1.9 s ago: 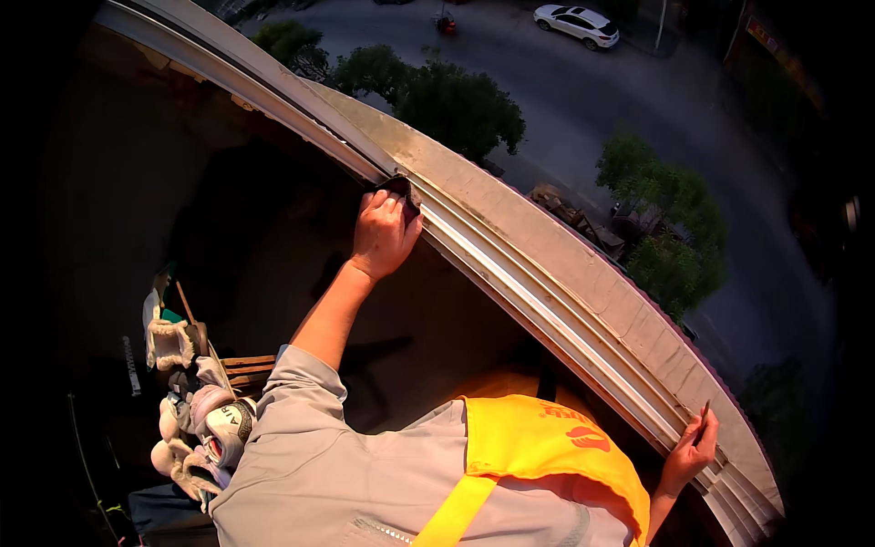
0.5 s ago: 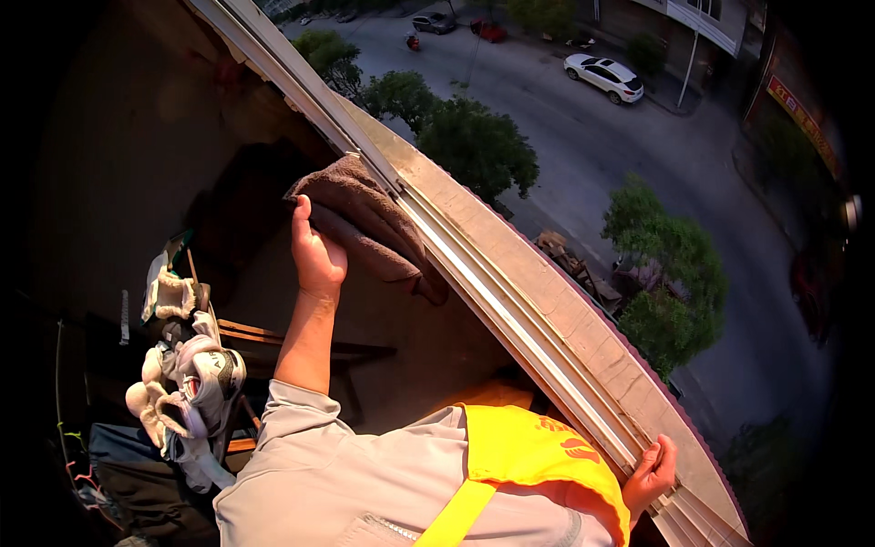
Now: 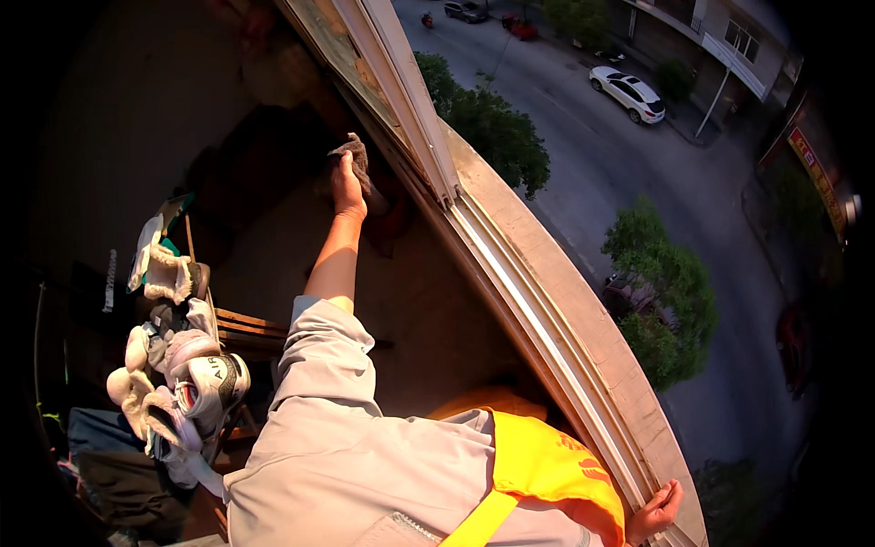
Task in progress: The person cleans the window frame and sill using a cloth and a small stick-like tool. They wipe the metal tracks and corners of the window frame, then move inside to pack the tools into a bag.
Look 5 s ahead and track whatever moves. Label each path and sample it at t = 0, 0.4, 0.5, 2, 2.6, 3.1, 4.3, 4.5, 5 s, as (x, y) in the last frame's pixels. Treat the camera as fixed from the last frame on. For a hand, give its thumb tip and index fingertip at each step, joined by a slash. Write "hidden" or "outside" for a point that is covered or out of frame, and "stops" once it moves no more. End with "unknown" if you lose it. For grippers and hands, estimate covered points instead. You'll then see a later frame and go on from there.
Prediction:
brown and purple cloth: (354, 159) (382, 151) (382, 151) (375, 140) (411, 193) (343, 139) (401, 167) (422, 196) (500, 331)
small wooden stick: (666, 498) (668, 504) (671, 502) (569, 260) (534, 253) (401, 205) hidden hidden hidden
left hand: (344, 151)/(353, 144) (392, 155)/(389, 151) (392, 155)/(391, 152) (381, 143)/(385, 135) (427, 199)/(430, 189) (360, 127)/(356, 112) (417, 193)/(406, 161) (426, 217)/(419, 190) (437, 259)/(444, 241)
right hand: (667, 489)/(675, 479) (673, 492)/(678, 486) (675, 492)/(682, 485) (556, 274)/(559, 262) (521, 272)/(520, 258) (425, 219)/(410, 194) (422, 177)/(423, 176) (443, 226)/(447, 214) (538, 385)/(539, 375)

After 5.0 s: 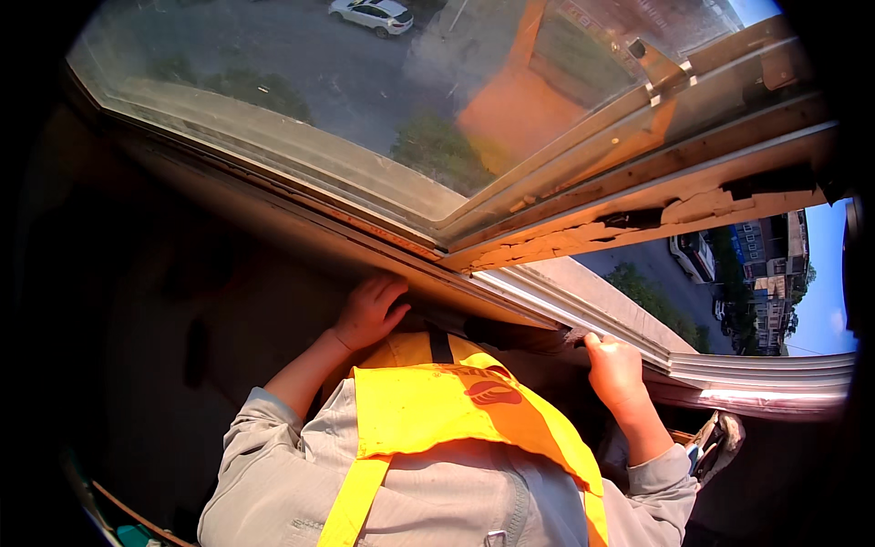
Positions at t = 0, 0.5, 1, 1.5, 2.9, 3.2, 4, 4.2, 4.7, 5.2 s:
brown and purple cloth: (526, 336) (526, 334) (424, 285) (327, 264) (324, 268) (379, 287) (569, 354) (594, 371) (601, 376) (628, 386)
left hand: (407, 310)/(407, 288) (456, 333)/(458, 314) (413, 312)/(412, 285) (318, 283)/(326, 266) (349, 303)/(344, 310) (399, 331)/(387, 335) (541, 364)/(538, 356) (589, 373)/(588, 366) (610, 385)/(608, 384) (622, 397)/(621, 396)
right hand: (596, 355)/(593, 349) (589, 339)/(582, 334) (457, 301)/(439, 271) (354, 232)/(351, 226) (355, 236)/(355, 232) (426, 271)/(420, 261) (615, 357)/(615, 358) (623, 365)/(620, 369) (627, 367)/(623, 370) (653, 375)/(650, 376)

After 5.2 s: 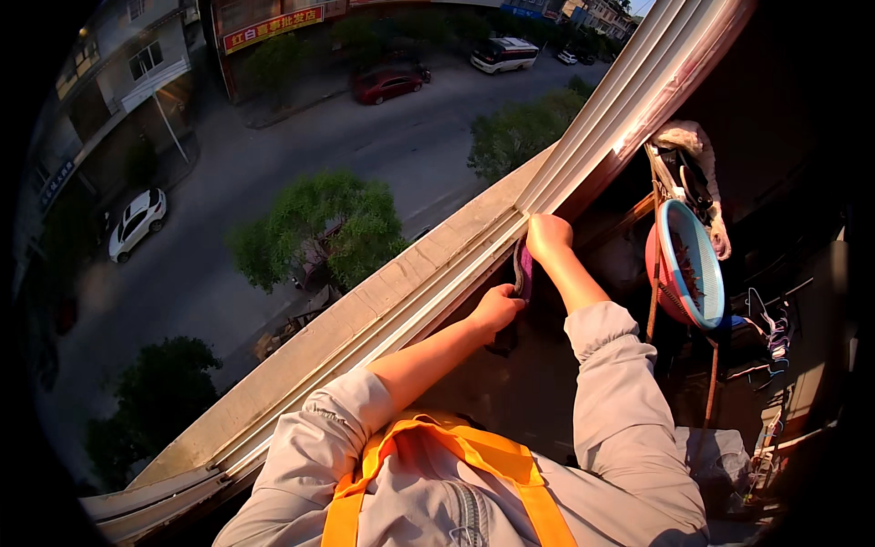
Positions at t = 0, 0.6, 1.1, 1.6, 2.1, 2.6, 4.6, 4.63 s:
brown and purple cloth: (520, 278) (514, 275) (516, 320) (432, 297) (435, 299) (436, 300) (425, 299) (428, 299)
small wooden stick: hidden hidden hidden (538, 273) (526, 249) (535, 233) hidden hidden
left hand: (521, 303)/(523, 297) (512, 305)/(512, 298) (524, 298)/(534, 295) (423, 279)/(422, 274) (430, 297)/(426, 292) (430, 293)/(425, 288) (414, 295)/(416, 291) (417, 296)/(418, 292)
right hand: (533, 231)/(533, 233) (531, 238)/(531, 230) (542, 292)/(541, 278) (532, 287)/(536, 271) (527, 249)/(526, 244) (535, 234)/(534, 234) outside/(613, 432) outside/(625, 414)

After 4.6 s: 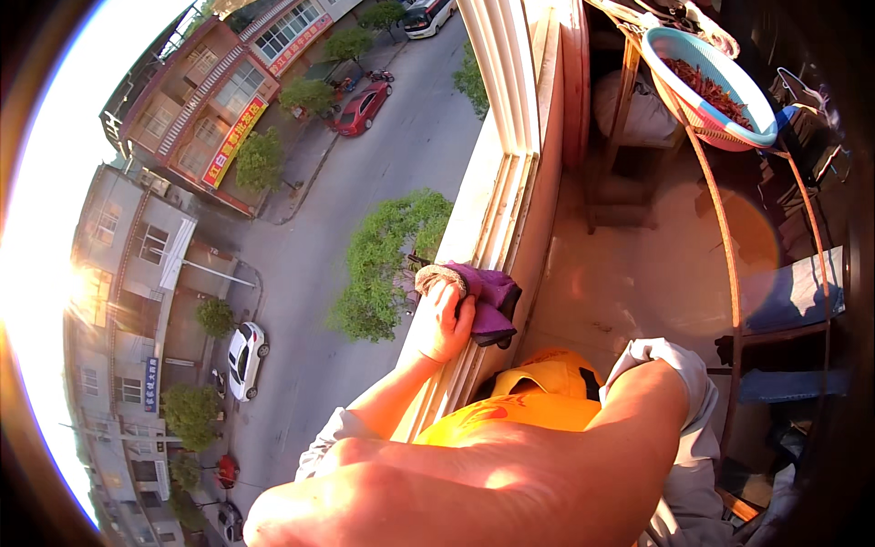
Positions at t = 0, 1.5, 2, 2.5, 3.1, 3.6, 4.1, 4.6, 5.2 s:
brown and purple cloth: (479, 298) (502, 220) (508, 205) (480, 278) (451, 209) (488, 216) (464, 263) (410, 195) (494, 172)
small wooden stick: hidden (591, 285) (613, 311) (611, 300) (615, 307) (613, 305) (597, 275) (590, 291) (594, 294)
left hand: (467, 301)/(465, 298) (513, 212)/(495, 185) (538, 193)/(515, 159) (489, 255)/(477, 251) (434, 190)/(432, 176) (500, 209)/(509, 195) (470, 287)/(487, 274) (391, 183)/(397, 164) (551, 170)/(543, 161)
right hand: outside (583, 307)/(579, 294) (602, 327)/(598, 317) (602, 319)/(598, 308) (606, 326)/(603, 316) (604, 320)/(602, 311) (590, 295)/(588, 284) (583, 309)/(580, 298) (585, 313)/(583, 304)

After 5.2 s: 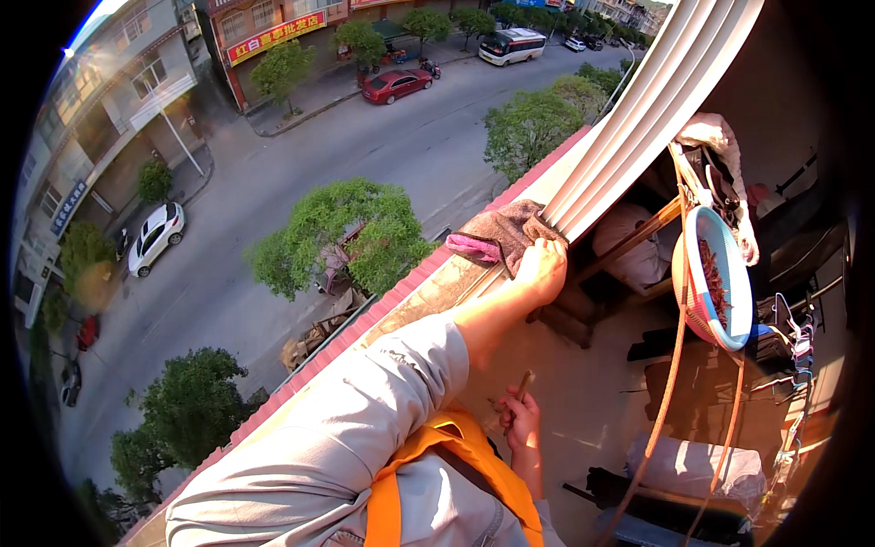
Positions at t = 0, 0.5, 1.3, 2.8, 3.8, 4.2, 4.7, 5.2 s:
brown and purple cloth: (503, 234) (454, 309) (448, 307) (234, 491) (305, 430) outside (256, 503) (258, 499)
small wooden stick: (524, 386) (536, 378) (525, 320) (382, 425) (360, 280) (452, 270) hidden hidden
left hand: (552, 264)/(550, 252) (408, 354)/(411, 351) (432, 300)/(445, 299) (255, 500)/(245, 495) (307, 399)/(303, 382) outside (268, 498)/(263, 505) (278, 492)/(275, 500)
right hand: (508, 397)/(509, 389) (520, 388)/(520, 378) (505, 337)/(506, 323) (381, 395)/(358, 416) (365, 305)/(363, 303) (448, 282)/(445, 282) (468, 289)/(462, 290) (473, 300)/(464, 293)

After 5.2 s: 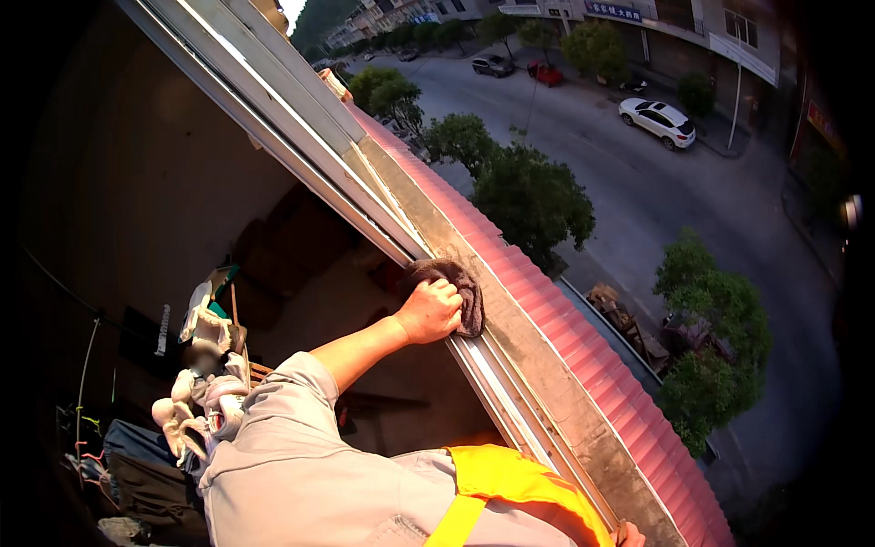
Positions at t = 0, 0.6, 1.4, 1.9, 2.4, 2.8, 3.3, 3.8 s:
brown and purple cloth: (451, 293) (491, 345) (537, 414) (557, 454) outside (730, 366) (537, 378) (622, 539)
small wooden stick: hidden hidden (615, 537) outside outside outside outside outside
left hand: (460, 313)/(451, 309) (504, 372)/(498, 368) (525, 440)/(541, 434) (541, 445)/(558, 466) outside (758, 354)/(751, 359) (493, 402)/(522, 381) (568, 544)/outside
right hand: (619, 529)/(630, 521) (622, 527)/(628, 520) (613, 536)/(624, 529) outside outside outside outside outside

